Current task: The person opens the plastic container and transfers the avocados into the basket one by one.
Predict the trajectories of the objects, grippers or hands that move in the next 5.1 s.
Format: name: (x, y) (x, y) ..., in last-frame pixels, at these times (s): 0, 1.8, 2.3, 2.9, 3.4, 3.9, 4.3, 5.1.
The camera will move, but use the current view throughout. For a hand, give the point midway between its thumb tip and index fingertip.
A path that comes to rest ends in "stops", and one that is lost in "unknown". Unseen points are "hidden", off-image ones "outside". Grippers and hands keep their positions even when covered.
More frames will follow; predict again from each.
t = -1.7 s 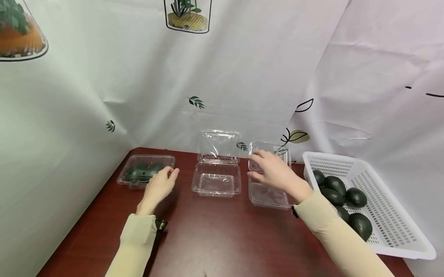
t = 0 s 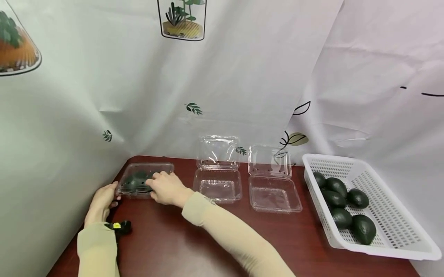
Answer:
clear plastic clamshell container: (146, 179) (152, 178) (154, 175) (153, 178) (156, 178) (157, 177) (159, 173) (161, 171)
right hand: (143, 191) (117, 195) (122, 181) (148, 182) (160, 177) (165, 155) (173, 145) (142, 175)

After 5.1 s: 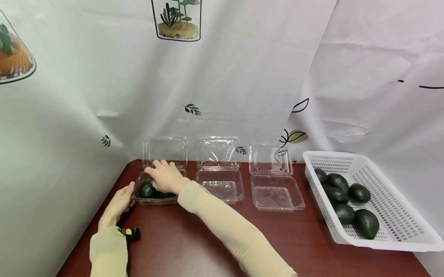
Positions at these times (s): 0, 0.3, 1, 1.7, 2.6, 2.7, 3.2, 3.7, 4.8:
dark green avocado: (148, 190) (146, 191) (148, 189) (161, 174) (250, 150) (261, 149) (306, 151) (326, 163) (331, 175)
right hand: (142, 179) (136, 190) (139, 192) (156, 175) (245, 152) (256, 151) (304, 152) (326, 163) (332, 175)

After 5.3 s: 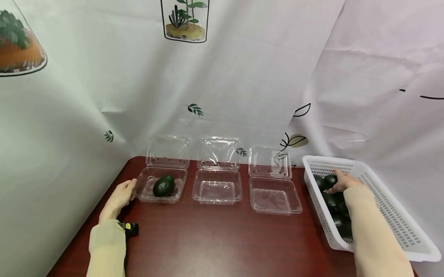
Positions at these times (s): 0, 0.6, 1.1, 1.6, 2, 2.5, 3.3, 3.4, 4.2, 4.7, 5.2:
dark green avocado: (164, 186) (164, 186) (164, 186) (164, 186) (164, 186) (164, 186) (164, 188) (163, 187) (163, 185) (180, 166) (232, 150)
right hand: (332, 181) (333, 162) (289, 159) (246, 171) (226, 177) (196, 178) (150, 182) (149, 183) (155, 188) (173, 169) (227, 153)

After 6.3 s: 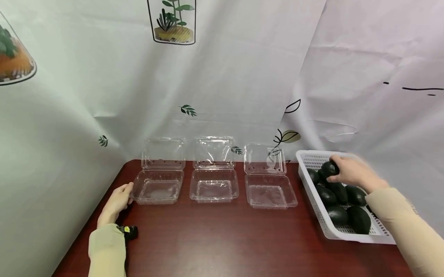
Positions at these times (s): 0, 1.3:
dark green avocado: (330, 169) (324, 179)
right hand: (328, 170) (321, 180)

